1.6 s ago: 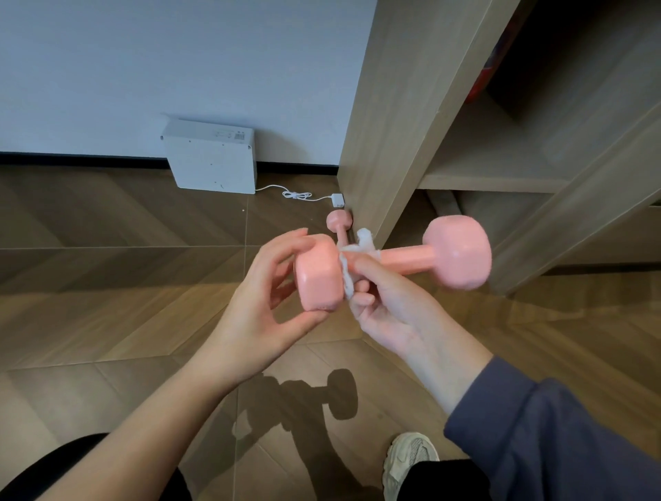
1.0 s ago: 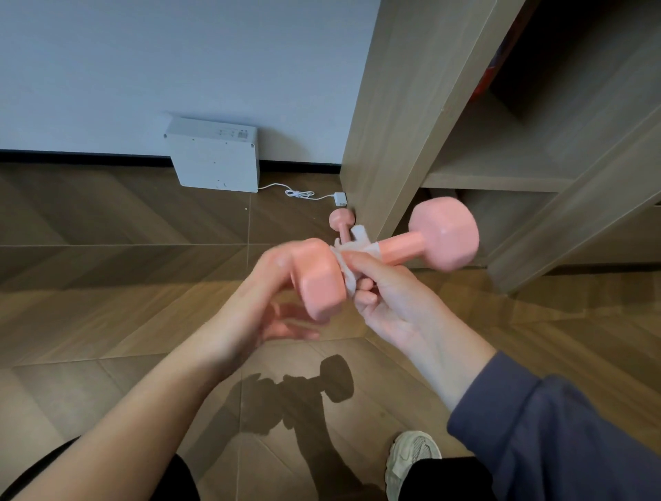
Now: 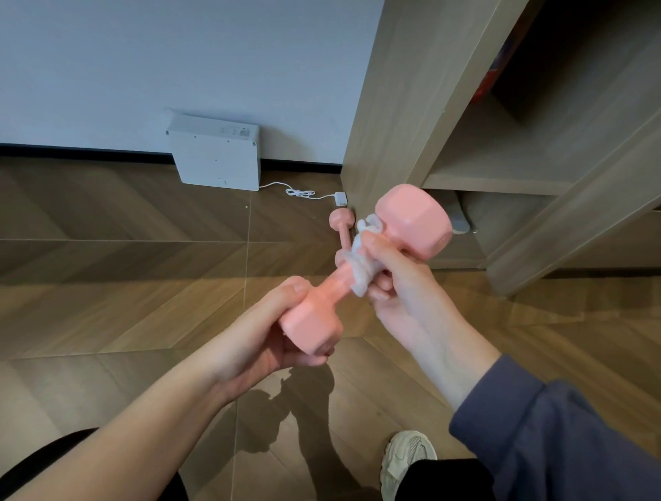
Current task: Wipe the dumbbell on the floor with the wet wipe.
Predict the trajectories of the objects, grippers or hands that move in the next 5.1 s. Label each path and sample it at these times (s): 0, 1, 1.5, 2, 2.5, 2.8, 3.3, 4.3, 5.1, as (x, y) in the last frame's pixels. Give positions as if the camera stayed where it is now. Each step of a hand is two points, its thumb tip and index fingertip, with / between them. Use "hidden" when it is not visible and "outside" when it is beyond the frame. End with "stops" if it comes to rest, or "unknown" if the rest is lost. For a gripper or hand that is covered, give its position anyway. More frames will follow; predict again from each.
pink dumbbell: (357, 271) (383, 276) (389, 274) (380, 260) (373, 271) (376, 276) (334, 320) (320, 324) (321, 330)
white wet wipe: (362, 258) (385, 259) (399, 253) (356, 263) (363, 266) (387, 257) (322, 306) (340, 267) (352, 290)
left hand: (313, 288)/(328, 299) (329, 295)/(355, 313) (362, 340)/(335, 267) (318, 278)/(345, 297) (321, 288)/(333, 301) (333, 294)/(331, 299) (341, 344)/(339, 337) (339, 362)/(333, 337) (316, 339)/(311, 333)
right hand: (356, 241)/(362, 240) (367, 234)/(359, 225) (383, 226)/(386, 235) (305, 270)/(313, 264) (315, 270)/(320, 274) (362, 236)/(369, 230) (298, 271)/(314, 261) (349, 242)/(340, 219) (352, 251)/(358, 277)

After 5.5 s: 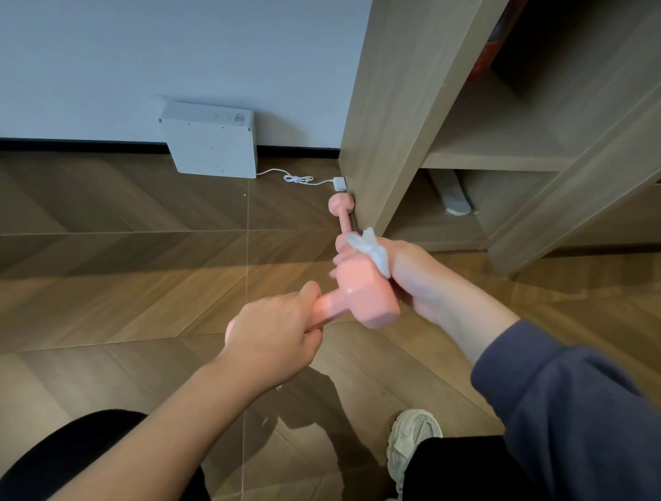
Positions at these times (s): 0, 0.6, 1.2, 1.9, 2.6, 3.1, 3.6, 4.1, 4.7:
pink dumbbell: (310, 312) (308, 316) (318, 315) (311, 307) (308, 311) (270, 317) (272, 323) (289, 315) (230, 267)
white wet wipe: (370, 250) (355, 220) (307, 231) (347, 222) (329, 248) (318, 266) (311, 270) (322, 250) (296, 272)
left hand: (314, 321)/(310, 308) (332, 311)/(327, 306) (348, 300)/(340, 287) (339, 281)/(328, 281) (333, 266)/(325, 295) (319, 321)/(300, 317) (314, 307)/(293, 316) (310, 271)/(307, 298) (236, 225)/(233, 247)
right hand: (345, 239)/(346, 253) (357, 219)/(351, 205) (327, 252)/(314, 238) (351, 224)/(340, 218) (345, 241)/(334, 233) (333, 263)/(311, 266) (333, 272)/(306, 276) (339, 263)/(322, 248) (314, 283)/(296, 267)

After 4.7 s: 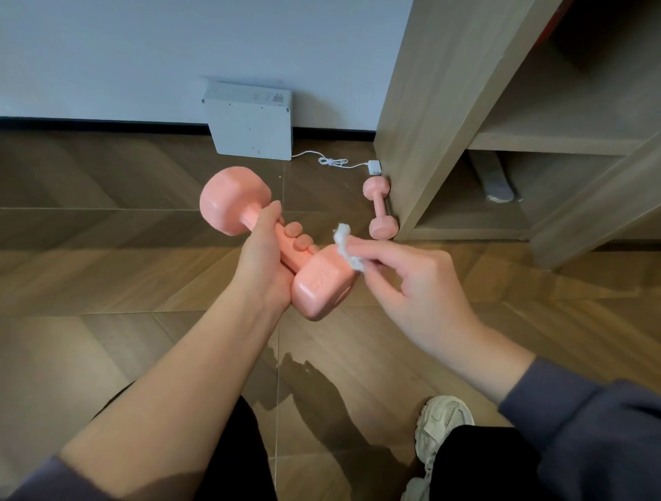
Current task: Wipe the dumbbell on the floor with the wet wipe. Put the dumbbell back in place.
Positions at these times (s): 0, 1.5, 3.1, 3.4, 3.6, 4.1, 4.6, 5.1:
pink dumbbell: (279, 242) (278, 227) (326, 254) (339, 238) (344, 224) (347, 207) (353, 206) (353, 206)
white wet wipe: (347, 247) (369, 264) hidden hidden hidden hidden hidden hidden
left hand: (285, 201)/(283, 222) (280, 191)/(276, 214) (330, 253)/(333, 249) (344, 236)/(342, 232) (347, 225)/(346, 220) (353, 203)/(350, 203) (359, 204)/(356, 203) (373, 225)/(363, 205)
right hand: (365, 259)/(348, 242) (360, 263)/(346, 251) (384, 235)/(393, 246) (391, 233)/(387, 219) (391, 224)/(382, 205) (393, 226)/(386, 211) stops

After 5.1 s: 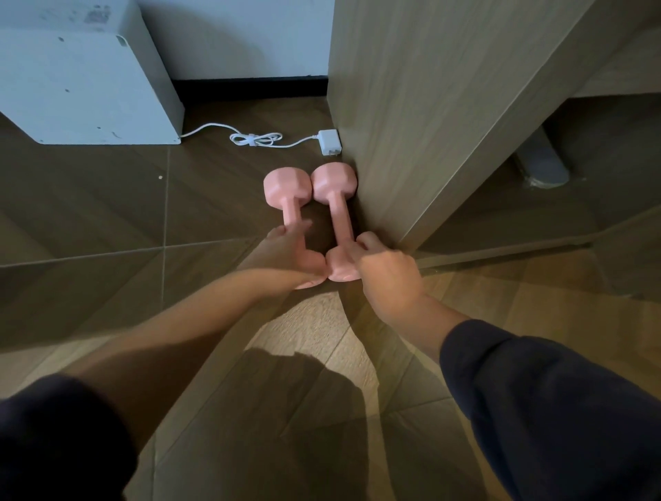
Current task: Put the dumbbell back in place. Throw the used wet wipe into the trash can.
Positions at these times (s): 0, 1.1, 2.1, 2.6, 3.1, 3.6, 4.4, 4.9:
right hand: (368, 261)/(351, 235) outside unknown

